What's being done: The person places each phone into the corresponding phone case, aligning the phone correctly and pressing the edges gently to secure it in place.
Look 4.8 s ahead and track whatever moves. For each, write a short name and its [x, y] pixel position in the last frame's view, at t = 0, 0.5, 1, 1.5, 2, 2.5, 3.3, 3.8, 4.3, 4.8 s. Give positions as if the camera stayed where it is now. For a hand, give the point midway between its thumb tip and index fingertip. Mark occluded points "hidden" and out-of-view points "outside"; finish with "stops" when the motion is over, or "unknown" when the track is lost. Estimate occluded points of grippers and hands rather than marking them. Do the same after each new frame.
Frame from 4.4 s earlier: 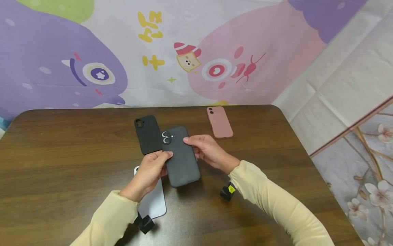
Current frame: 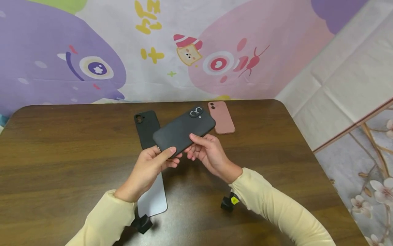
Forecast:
phone in black case: [184, 131] [180, 133] [176, 134] [177, 138] [176, 150] [186, 160] [182, 143] [184, 141] [189, 133] [193, 127]
left hand: [176, 149] [167, 147] [164, 148] [167, 153] [167, 154] [175, 164] [175, 153] [175, 149] [155, 131] [143, 127]
right hand: [188, 139] [196, 131] [200, 128] [200, 131] [200, 137] [202, 136] [191, 144] [191, 141] [196, 134] [200, 127]

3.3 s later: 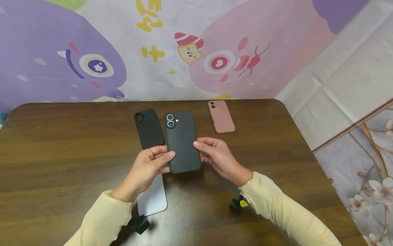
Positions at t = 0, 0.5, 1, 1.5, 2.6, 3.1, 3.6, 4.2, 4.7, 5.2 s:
phone in black case: [182, 142] [185, 140] [189, 132] [193, 126] [195, 118] stops
black phone case: [149, 128] [149, 128] [149, 128] [146, 130] [146, 129] [145, 128] [143, 127] [141, 127] [139, 128] [138, 128]
left hand: [175, 152] [176, 148] [156, 129] [143, 126] [142, 127] [140, 128] [138, 128] [135, 127] stops
right hand: [192, 143] [192, 140] [196, 133] [200, 126] [200, 119] [201, 118] [200, 120] [200, 120] [201, 119] [182, 131]

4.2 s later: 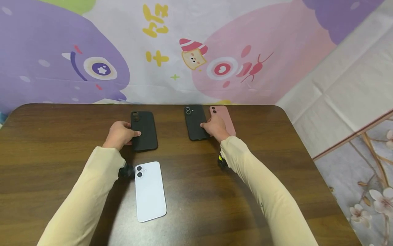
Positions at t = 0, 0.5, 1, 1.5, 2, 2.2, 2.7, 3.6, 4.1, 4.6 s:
right hand: [202, 124] [202, 123] [184, 134] [163, 156] [154, 168] [154, 170] [154, 170] [156, 172] [156, 170] [154, 175]

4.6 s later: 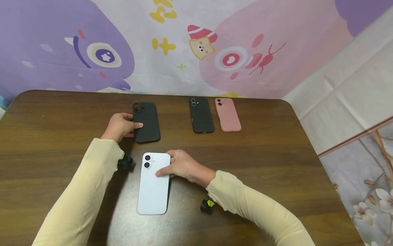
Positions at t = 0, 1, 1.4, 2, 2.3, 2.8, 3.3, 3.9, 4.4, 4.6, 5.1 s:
black phone case: [146, 122] [146, 122] [146, 122] [143, 123] [141, 122] [144, 122] [148, 124] [155, 126] [159, 128] [160, 128] [166, 131]
white phone: [154, 182] [166, 178] [172, 174] [182, 164] [184, 159] [186, 153] [185, 150] [183, 146] [182, 142] [182, 141] [185, 141]
left hand: [138, 121] [139, 121] [139, 121] [135, 120] [134, 120] [135, 120] [140, 122] [146, 124] [150, 125] [151, 126] [157, 129]
right hand: [158, 167] [161, 160] [166, 155] [176, 146] [179, 142] [181, 136] [182, 133] [179, 129] [178, 125] [178, 123] [180, 119]

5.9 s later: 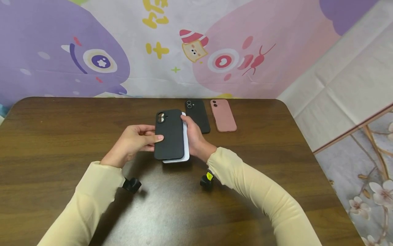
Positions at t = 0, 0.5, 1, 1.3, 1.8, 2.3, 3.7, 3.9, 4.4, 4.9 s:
black phone case: [169, 134] [171, 135] [174, 136] [175, 136] [176, 136] [177, 136] [178, 151] [178, 151] [177, 150] [160, 127]
white phone: [185, 141] [187, 142] [178, 161] [179, 161] hidden hidden hidden hidden hidden hidden
left hand: [160, 132] [163, 134] [165, 134] [165, 134] [165, 133] [165, 137] [164, 135] [164, 137] [164, 139] [143, 125]
right hand: [174, 119] [174, 119] [175, 118] [175, 118] [177, 121] [176, 123] [169, 137] [169, 138] [169, 137] [184, 131]

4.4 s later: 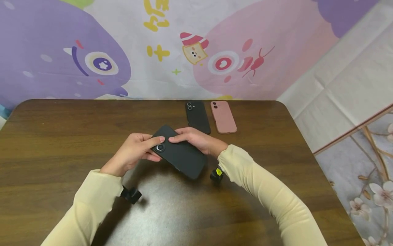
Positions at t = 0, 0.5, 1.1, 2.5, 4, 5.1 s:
black phone case: [177, 152] [160, 128] [156, 123] [163, 123] [166, 140] [175, 150]
left hand: [164, 141] [144, 127] [140, 125] [164, 132] [158, 140] [169, 146]
right hand: [169, 138] [185, 132] [182, 133] [181, 136] [179, 129] [186, 128]

